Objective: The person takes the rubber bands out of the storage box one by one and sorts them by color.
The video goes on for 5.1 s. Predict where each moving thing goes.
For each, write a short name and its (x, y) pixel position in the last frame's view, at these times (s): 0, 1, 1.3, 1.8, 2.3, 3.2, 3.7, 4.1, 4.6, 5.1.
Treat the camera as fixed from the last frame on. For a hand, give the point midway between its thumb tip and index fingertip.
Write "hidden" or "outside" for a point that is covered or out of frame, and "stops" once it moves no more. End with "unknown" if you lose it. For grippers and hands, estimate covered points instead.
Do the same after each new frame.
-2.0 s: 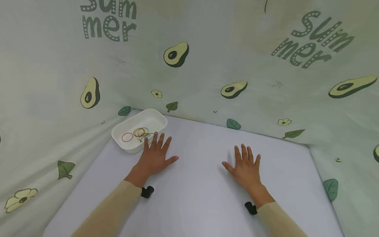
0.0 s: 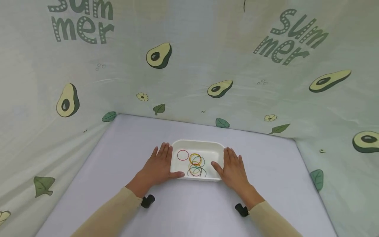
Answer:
green rubber band: (198, 161) (198, 161) (198, 161) hidden hidden (196, 162) (196, 158) (197, 158) (197, 156) (212, 143)
right hand: (221, 157) (212, 151) (199, 156) (195, 157) (194, 158) (197, 157) (200, 155) (201, 154) (202, 152) (217, 138)

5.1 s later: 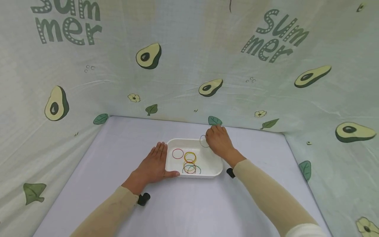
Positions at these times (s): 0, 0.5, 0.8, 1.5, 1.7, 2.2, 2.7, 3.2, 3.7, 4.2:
green rubber band: (204, 141) (222, 142) (223, 144) (224, 145) stops
green rubber band: (195, 170) (195, 170) (195, 170) (195, 170) (195, 170) (195, 170) (193, 170) (191, 168) (193, 159) (198, 150)
red rubber band: (189, 169) (189, 169) (189, 169) (189, 169) (189, 169) (189, 169) (189, 169) (189, 169) (193, 162) (193, 162)
right hand: (210, 136) (229, 139) (230, 141) (212, 136) (197, 148) (191, 166) (192, 170) (191, 166) (195, 155) (200, 148)

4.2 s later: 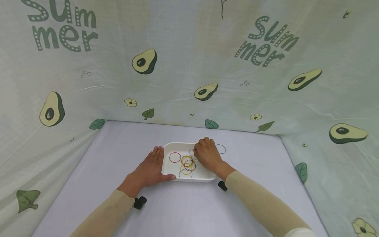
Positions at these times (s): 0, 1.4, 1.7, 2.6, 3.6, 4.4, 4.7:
green rubber band: (194, 153) (232, 148) stops
green rubber band: (185, 174) (185, 174) (185, 174) (185, 174) (184, 174) (188, 160) (192, 156)
right hand: (197, 151) (242, 147) (240, 148) (201, 148) (183, 171) (192, 155) (197, 152)

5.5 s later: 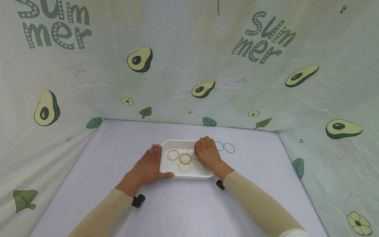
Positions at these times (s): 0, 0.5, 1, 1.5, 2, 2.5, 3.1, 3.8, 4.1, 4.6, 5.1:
green rubber band: (192, 152) (200, 145) (227, 138) (241, 145) (241, 148) stops
right hand: (198, 148) (207, 142) (235, 136) (250, 144) (251, 147) (250, 144) (199, 144) (185, 162) (184, 163) (185, 163) (187, 159)

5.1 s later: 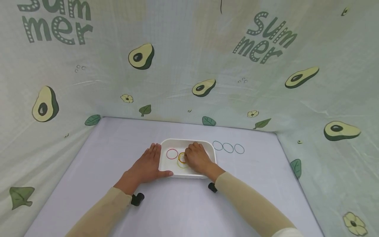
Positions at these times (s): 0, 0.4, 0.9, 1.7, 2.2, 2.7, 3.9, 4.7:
yellow rubber band: (183, 163) (185, 158) (189, 153) (221, 153) (220, 157) stops
right hand: (187, 158) (191, 154) (196, 150) (228, 148) (228, 154) (227, 151) (179, 158) (184, 156)

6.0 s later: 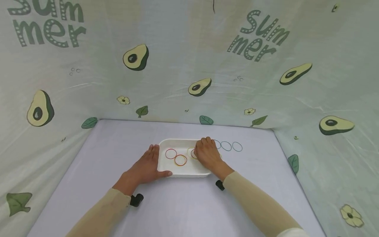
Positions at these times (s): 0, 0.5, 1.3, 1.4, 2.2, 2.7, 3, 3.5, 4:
yellow rubber band: (192, 152) (202, 145) (229, 156) stops
right hand: (199, 149) (212, 142) (239, 155) (239, 157) (220, 142) (180, 157) (172, 161) (177, 159) (175, 162)

